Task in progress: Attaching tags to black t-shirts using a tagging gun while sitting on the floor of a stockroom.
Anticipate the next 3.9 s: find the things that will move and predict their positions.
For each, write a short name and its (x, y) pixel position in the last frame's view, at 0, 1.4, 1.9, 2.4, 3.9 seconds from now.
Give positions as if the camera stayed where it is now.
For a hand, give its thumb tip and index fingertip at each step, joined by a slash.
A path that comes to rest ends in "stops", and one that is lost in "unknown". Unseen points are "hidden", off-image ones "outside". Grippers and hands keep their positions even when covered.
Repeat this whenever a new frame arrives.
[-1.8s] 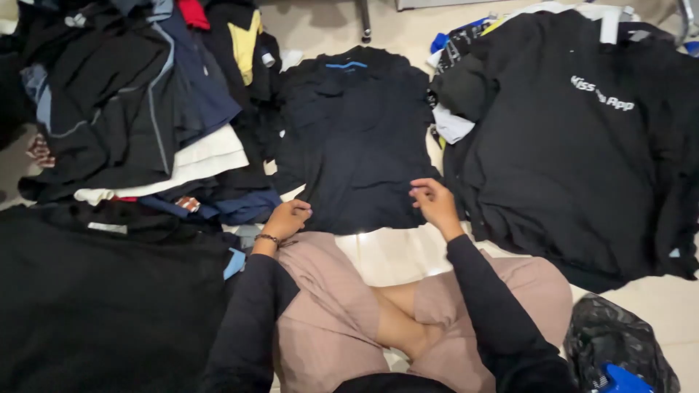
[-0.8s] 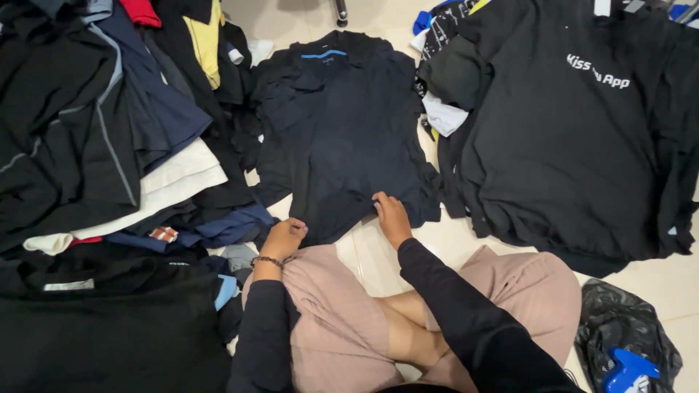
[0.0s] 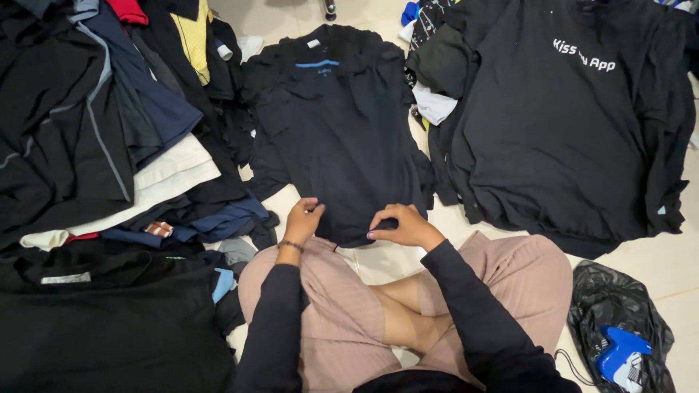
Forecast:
dark navy t-shirt with blue collar trim: (341, 151) (380, 210) (381, 223) (393, 234) (602, 341)
left hand: (321, 206)/(316, 201) (354, 175)/(332, 181) (339, 185)/(334, 183) (367, 166)/(374, 173) (661, 315)/(661, 323)
right hand: (373, 237)/(375, 230) (392, 287)/(396, 279) (393, 258)/(405, 271) (418, 195)/(430, 167) outside

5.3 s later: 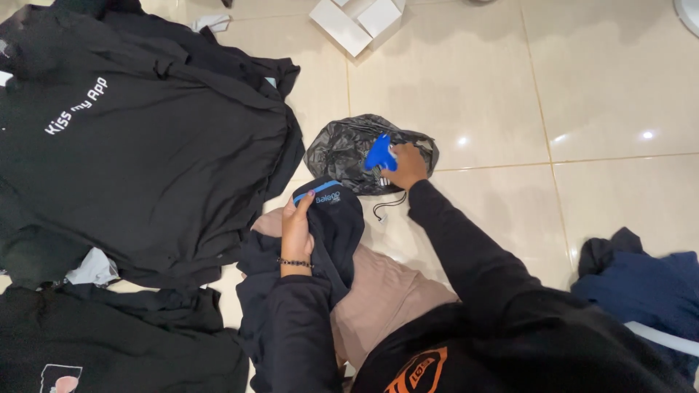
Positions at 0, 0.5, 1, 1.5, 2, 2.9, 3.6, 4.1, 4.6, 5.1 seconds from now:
dark navy t-shirt with blue collar trim: (325, 246) (327, 247) (327, 245) (328, 248) (324, 247) (325, 250) (324, 249) (298, 277) (245, 360) outside
blue tagging gun: (381, 154) (420, 138) (397, 151) (420, 135) (408, 131) (416, 148) (423, 139) (353, 169) (247, 257) (210, 338)
black and white striped tag: hidden hidden hidden hidden hidden (399, 160) (393, 152) (312, 189) (195, 314) outside
left hand: (310, 196)/(301, 183) (312, 197)/(307, 187) (312, 196)/(309, 188) (312, 197)/(309, 188) (310, 197)/(307, 190) (308, 200)/(304, 189) (307, 201)/(302, 189) (258, 226)/(253, 221) (161, 347)/(152, 348) outside
right hand: (382, 171)/(394, 152) (406, 145)/(405, 139) (391, 168)/(402, 150) (413, 142)/(418, 136) (393, 137)/(400, 130) (415, 162)/(418, 150) (410, 152)/(409, 148) (329, 190)/(330, 182) (217, 306)/(215, 293) outside

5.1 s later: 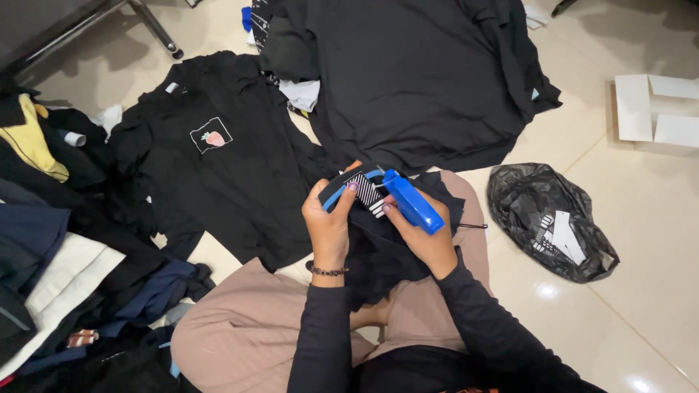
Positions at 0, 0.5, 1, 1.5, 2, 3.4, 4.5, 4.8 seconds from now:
dark navy t-shirt with blue collar trim: (377, 251) (392, 254) (389, 259) (389, 260) (389, 260) (366, 267) (361, 263) (359, 263)
blue tagging gun: (413, 202) (428, 177) (435, 179) (431, 188) (425, 187) (388, 187) (404, 216) (397, 218)
black and white striped tag: (367, 194) (384, 209) (393, 219) (387, 215) (382, 224) (350, 231) (343, 224) (342, 224)
left hand: (358, 182)/(341, 201) (381, 197)/(352, 218) (374, 202)/(351, 211) (379, 209)/(375, 202) (374, 209)/(374, 210) (343, 225)/(342, 216) (331, 212)/(328, 205) (332, 213)/(330, 209)
right hand: (385, 208)/(388, 202) (379, 195)/(401, 189) (389, 194)/(407, 190) (391, 198)/(405, 193) (384, 209)/(398, 196) (358, 219)/(369, 207) (377, 228)/(384, 239) (371, 229)/(381, 240)

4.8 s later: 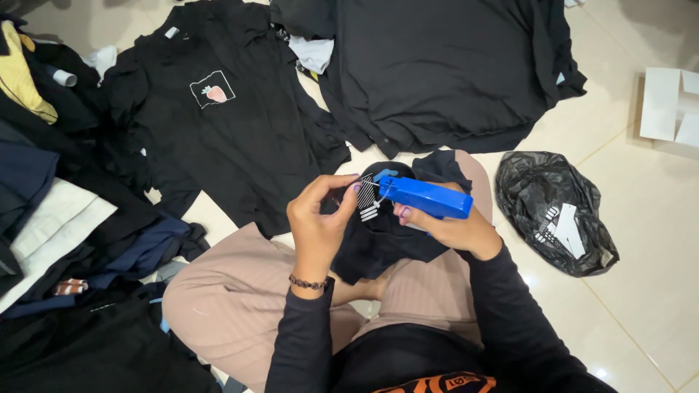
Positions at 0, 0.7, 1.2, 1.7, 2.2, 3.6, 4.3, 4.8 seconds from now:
dark navy t-shirt with blue collar trim: (380, 240) (381, 243) (375, 240) (375, 240) (372, 242) (375, 243) (357, 249) (327, 230)
blue tagging gun: (426, 198) (403, 205) (385, 205) (389, 189) (390, 188) (382, 183) (366, 191) (362, 194)
black and white striped tag: (367, 198) (360, 192) (354, 172) (344, 171) (343, 177) hidden (324, 182) (297, 178)
left hand: (358, 185)/(357, 180) (349, 179)/(354, 180) (343, 178)/(349, 182) (342, 179)/(332, 169) (341, 176)/(342, 173) (347, 174)/(340, 167) (310, 172)/(307, 175) (270, 176)/(265, 176)
right hand: (397, 206)/(406, 219) (372, 204)/(383, 215) (355, 198)/(365, 200) (362, 190)/(369, 202) (360, 188)/(370, 205) (347, 183)/(364, 202) (334, 196)/(349, 213) (327, 198)/(340, 212)

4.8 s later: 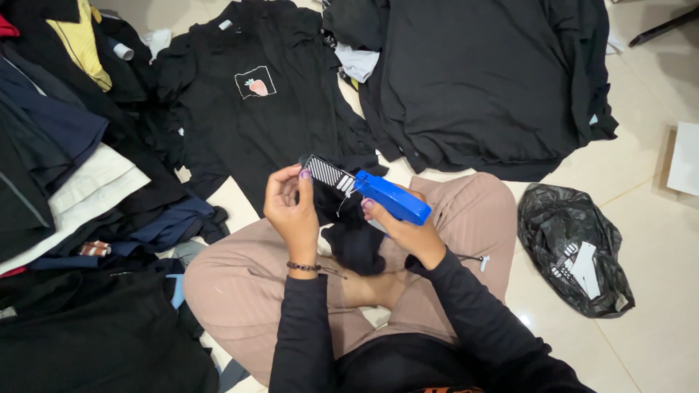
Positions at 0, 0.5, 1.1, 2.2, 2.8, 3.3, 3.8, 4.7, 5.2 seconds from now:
dark navy t-shirt with blue collar trim: (352, 229) (374, 218) (431, 203) (335, 241) (327, 242) (327, 242) (324, 235) (335, 229) (386, 206)
blue tagging gun: (392, 199) (457, 189) (501, 216) (358, 204) (336, 202) (344, 202) (357, 205) (401, 200) (476, 203)
black and white striped tag: (331, 176) (389, 171) (459, 179) (313, 199) hidden hidden (295, 188) (324, 183) (413, 178)
left hand: (307, 171)/(302, 170) (367, 159)/(361, 155) (449, 165)/(446, 159) (301, 189)/(303, 187) (290, 196)/(290, 193) (295, 194)/(300, 193) (278, 184)/(276, 184) (304, 175)/(298, 173) (398, 164)/(395, 159)
right hand: (359, 198)/(369, 212) (423, 179)/(429, 193) (484, 210)/(485, 218) (323, 204)/(341, 222) (302, 204)/(319, 222) (305, 200)/(330, 222) (324, 210)/(331, 221) (367, 198)/(371, 214) (445, 185)/(452, 212)

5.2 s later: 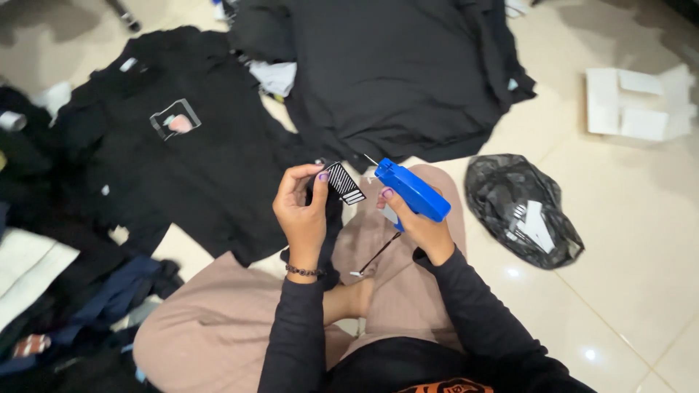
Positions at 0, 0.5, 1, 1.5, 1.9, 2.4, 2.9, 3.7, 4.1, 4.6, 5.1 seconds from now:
dark navy t-shirt with blue collar trim: (325, 218) (379, 211) (424, 201) (419, 200) (405, 203) (399, 195) (308, 234) (279, 236) (314, 213) (398, 146) (445, 80)
blue tagging gun: (413, 191) (528, 203) (599, 226) (558, 235) (549, 234) (540, 232) stops
black and white striped tag: (344, 183) (474, 179) (534, 198) (508, 204) (503, 201) (418, 193) (286, 225) (239, 235) (304, 193) (413, 112) (461, 16)
left hand: (326, 173)/(321, 169) (465, 160)/(462, 155) (534, 181)/(535, 176) (508, 188)/(509, 185) (500, 185)/(503, 182) (407, 175)/(411, 165) (280, 229)/(261, 205) (178, 268)/(181, 248) (214, 198)/(217, 203) (291, 126)/(289, 127) outside
right hand: (374, 184)/(389, 208) (508, 177)/(507, 203) (592, 213)/(597, 213) (556, 249)/(584, 240) (549, 250)/(579, 239) (438, 191)/(436, 157) (321, 187)/(316, 177) (331, 166)/(322, 159) (406, 113)/(423, 116) (581, 41)/(569, 25) outside

